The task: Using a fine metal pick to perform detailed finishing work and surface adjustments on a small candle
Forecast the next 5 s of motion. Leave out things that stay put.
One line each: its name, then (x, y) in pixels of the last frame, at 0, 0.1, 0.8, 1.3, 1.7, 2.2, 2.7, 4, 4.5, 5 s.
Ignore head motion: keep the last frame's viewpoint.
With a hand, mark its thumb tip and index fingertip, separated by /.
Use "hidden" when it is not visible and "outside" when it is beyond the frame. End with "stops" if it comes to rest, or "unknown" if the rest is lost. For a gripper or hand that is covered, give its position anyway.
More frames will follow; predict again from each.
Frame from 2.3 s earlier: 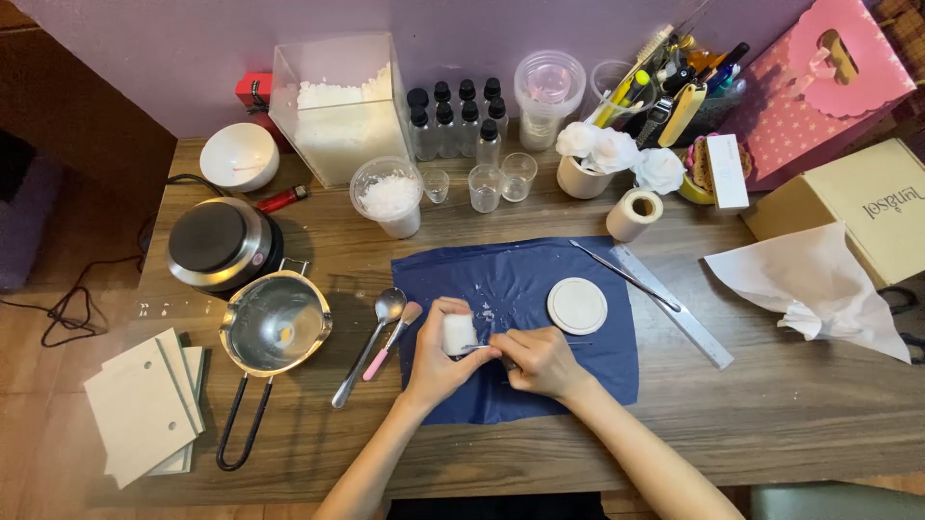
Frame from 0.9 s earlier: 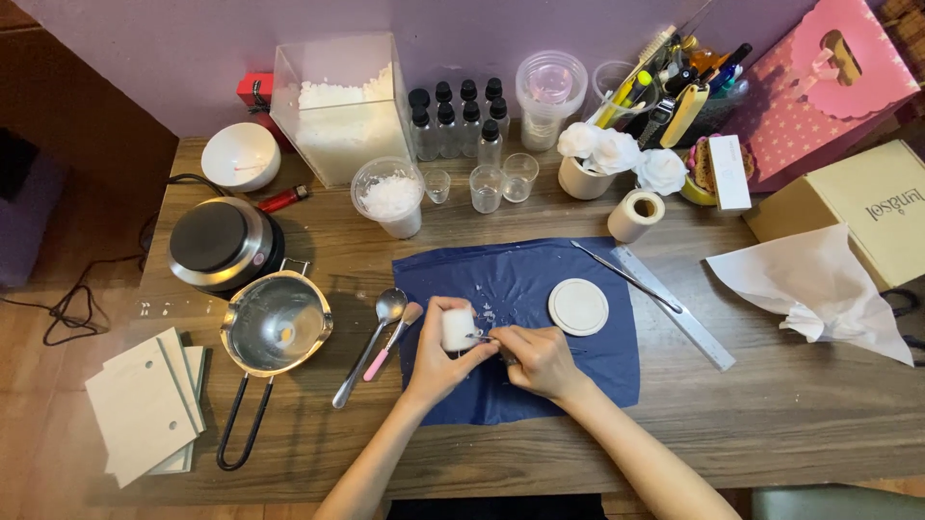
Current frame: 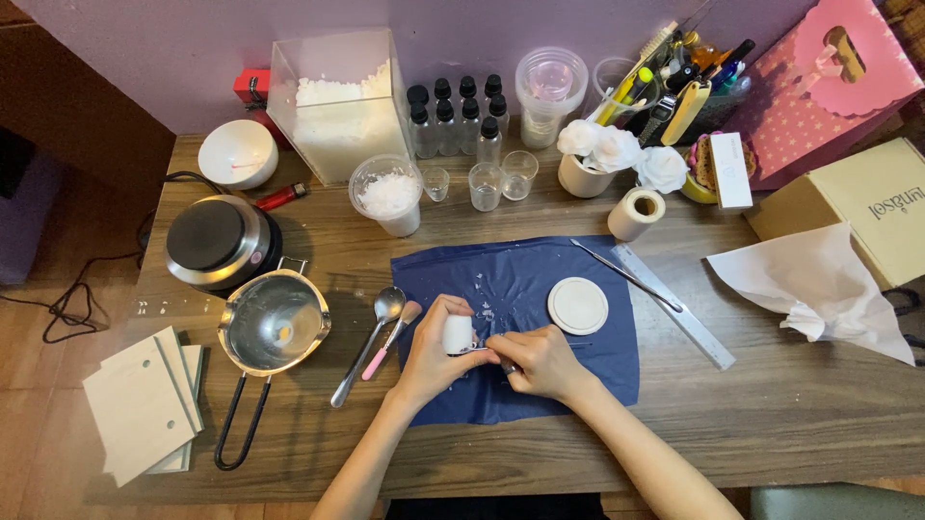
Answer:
fine metal pick: (500, 358) (501, 359) (501, 358) (501, 356) (499, 354) (490, 340) (487, 347) (499, 350) stops
left hand: (500, 358)/(470, 320) (498, 350)/(467, 317) (496, 348)/(465, 316) (490, 341)/(472, 320) (490, 340)/(473, 325) (495, 342)/(462, 317) (495, 350)/(469, 316) (492, 335)/(475, 331) stops

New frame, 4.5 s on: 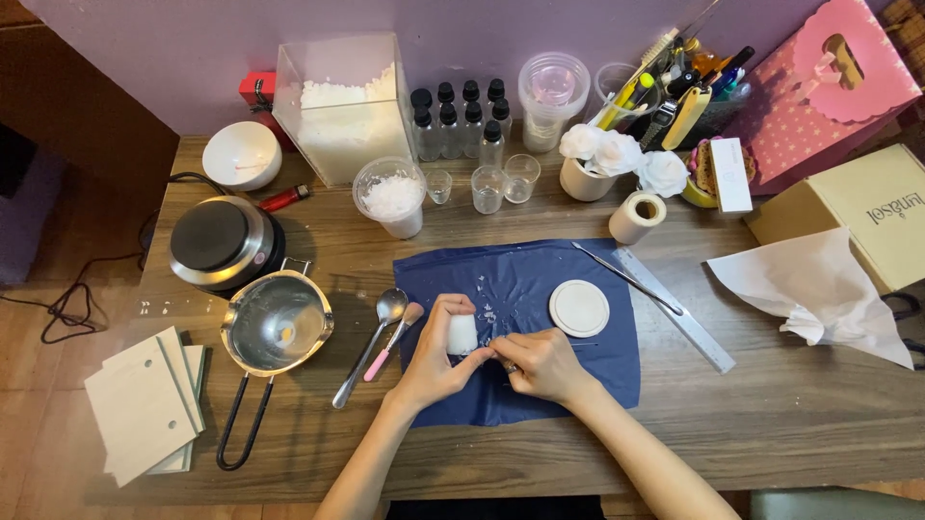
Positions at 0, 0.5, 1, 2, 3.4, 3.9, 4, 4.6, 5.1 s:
fine metal pick: (499, 355) (501, 355) (500, 353) (500, 357) (495, 334) (488, 332) (489, 332) (489, 337) (497, 332)
left hand: (492, 345)/(472, 315) (492, 340)/(479, 328) (493, 335)/(480, 340) (497, 345)/(473, 324) (465, 323)/(454, 306) (436, 303)/(457, 311) (477, 324)/(465, 311) (479, 325)/(478, 331) (474, 332)/(460, 297)
right hand: (497, 348)/(504, 363) (507, 345)/(506, 360) (511, 343)/(503, 354) (496, 350)/(500, 359) (499, 331)/(497, 339) (497, 332)/(495, 330) (497, 333)/(495, 333) (497, 336)/(497, 341) (504, 332)/(495, 330)

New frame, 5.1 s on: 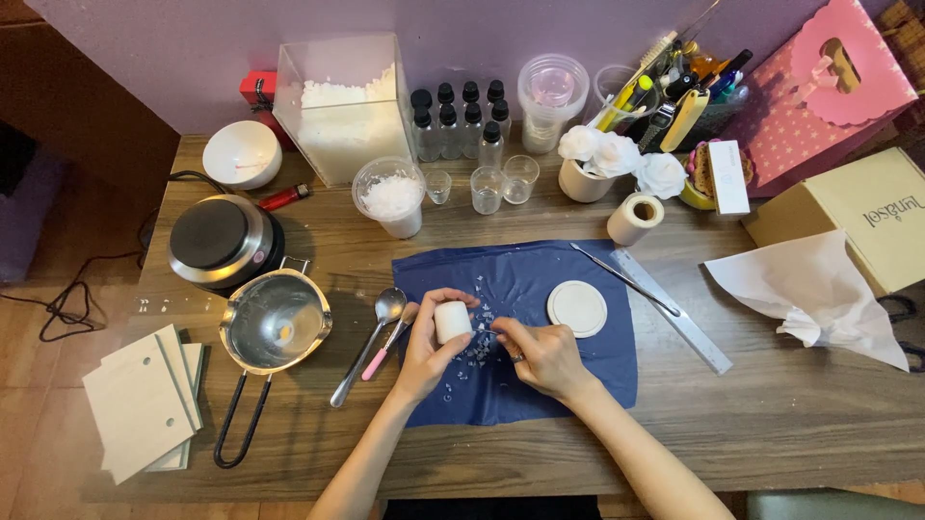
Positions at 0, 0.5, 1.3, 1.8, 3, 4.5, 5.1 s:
small white candle: (452, 322) (456, 326) (461, 343) (461, 348) (460, 342) (461, 328) (457, 341)
fine metal pick: (496, 332) (489, 341) (496, 351) (491, 343) (498, 355) stops
left hand: (473, 332)/(459, 296) (494, 356)/(460, 305) (491, 342)/(474, 328) (490, 339)/(475, 335) (488, 340)/(474, 329) (490, 341)/(473, 312) (485, 332)/(478, 331)
right hand: (503, 332)/(494, 330) (495, 340)/(490, 342) (502, 349)/(495, 356) (498, 340)/(491, 348) (493, 347)/(495, 354) (492, 341)/(503, 357) (495, 339)/(495, 352)

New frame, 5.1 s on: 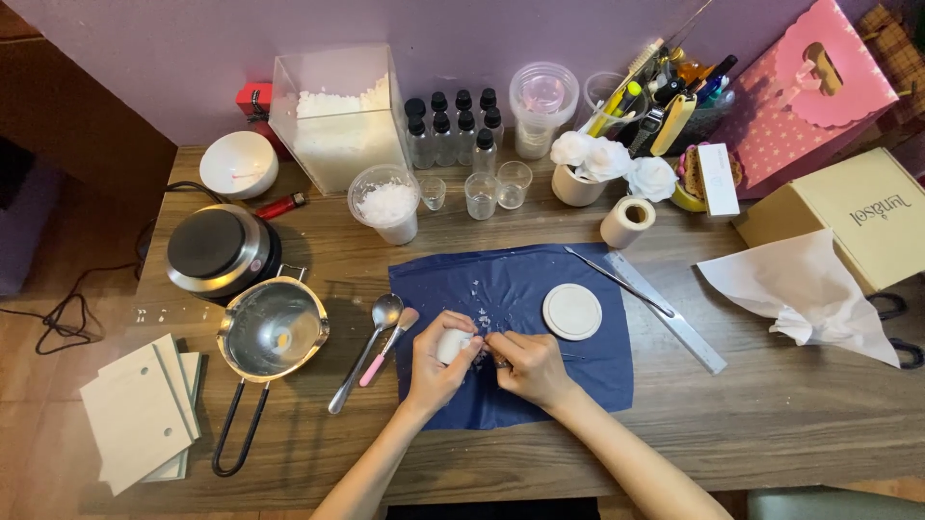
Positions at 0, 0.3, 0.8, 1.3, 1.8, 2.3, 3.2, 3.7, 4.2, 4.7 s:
small white candle: (454, 345) (447, 328) (447, 325) (450, 324) (457, 334) (457, 338) stops
fine metal pick: (493, 352) (491, 327) (498, 345) (486, 338) (494, 358) (493, 358) (489, 356) (485, 354) (483, 350) (487, 339)
left hand: (481, 336)/(473, 335) (480, 341)/(460, 312) (435, 320)/(452, 305) (479, 348)/(458, 303) (489, 346)/(471, 318) (487, 346)/(470, 321) (484, 339)/(471, 328) stops
right hand: (491, 343)/(491, 356) (499, 330)/(494, 329) (483, 345)/(513, 350) (490, 337)/(489, 340) (493, 351)/(486, 356) (503, 350)/(482, 350) (508, 349)/(483, 352) (507, 348)/(484, 348) (505, 343)/(486, 349) (509, 341)/(491, 339)

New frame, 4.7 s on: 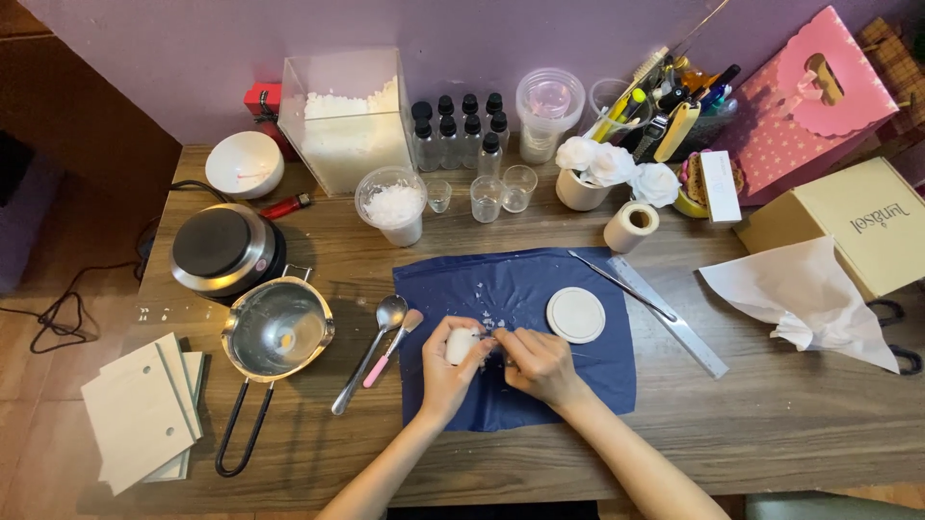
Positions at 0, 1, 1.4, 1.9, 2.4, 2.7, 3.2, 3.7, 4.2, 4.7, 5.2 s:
small white candle: (461, 345) (458, 321) (459, 334) (459, 343) (454, 343) (454, 329) (464, 337) (469, 346) (463, 351) (469, 339) (469, 344)
fine metal pick: (493, 341) (487, 340) (496, 357) (498, 358) (495, 354) (486, 345) (491, 359) (496, 358) (495, 358) (490, 362) (496, 357)
left hand: (493, 337)/(479, 332) (486, 350)/(464, 298) (492, 354)/(469, 318) (491, 344)/(475, 330) (489, 339)/(475, 332) (489, 346)/(459, 313) (498, 363)/(475, 316) (498, 352)/(483, 334) (497, 348)/(487, 343) (502, 362)/(480, 323) (494, 347)/(486, 329)
right hand: (515, 344)/(496, 341) (498, 343)/(485, 334) (497, 350)/(493, 356) (504, 349)/(493, 354) (499, 344)/(489, 346) (492, 345)/(489, 353) (494, 358)/(496, 373) (497, 358)/(491, 369) (495, 357)/(494, 372) (494, 361)/(509, 386) (496, 353)/(514, 375)

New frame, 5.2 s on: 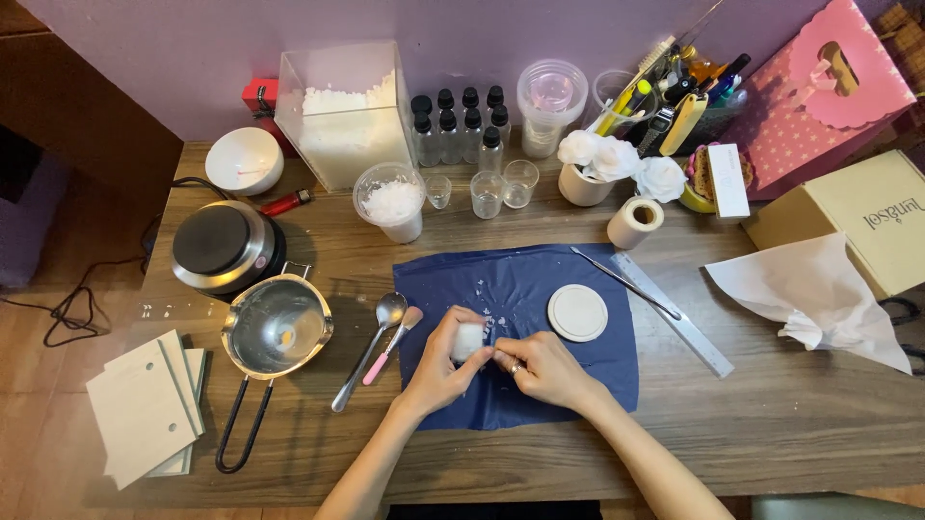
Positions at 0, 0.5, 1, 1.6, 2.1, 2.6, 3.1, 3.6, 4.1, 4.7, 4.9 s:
left hand: (492, 345)/(484, 326) (493, 355)/(473, 321) (492, 349)/(478, 321) (493, 347)/(475, 324) (494, 360)/(471, 320) (492, 348)/(481, 324) (492, 346)/(481, 334) (498, 350)/(480, 315) (503, 379)/(479, 328) (499, 354)/(480, 328) (500, 350)/(481, 333)

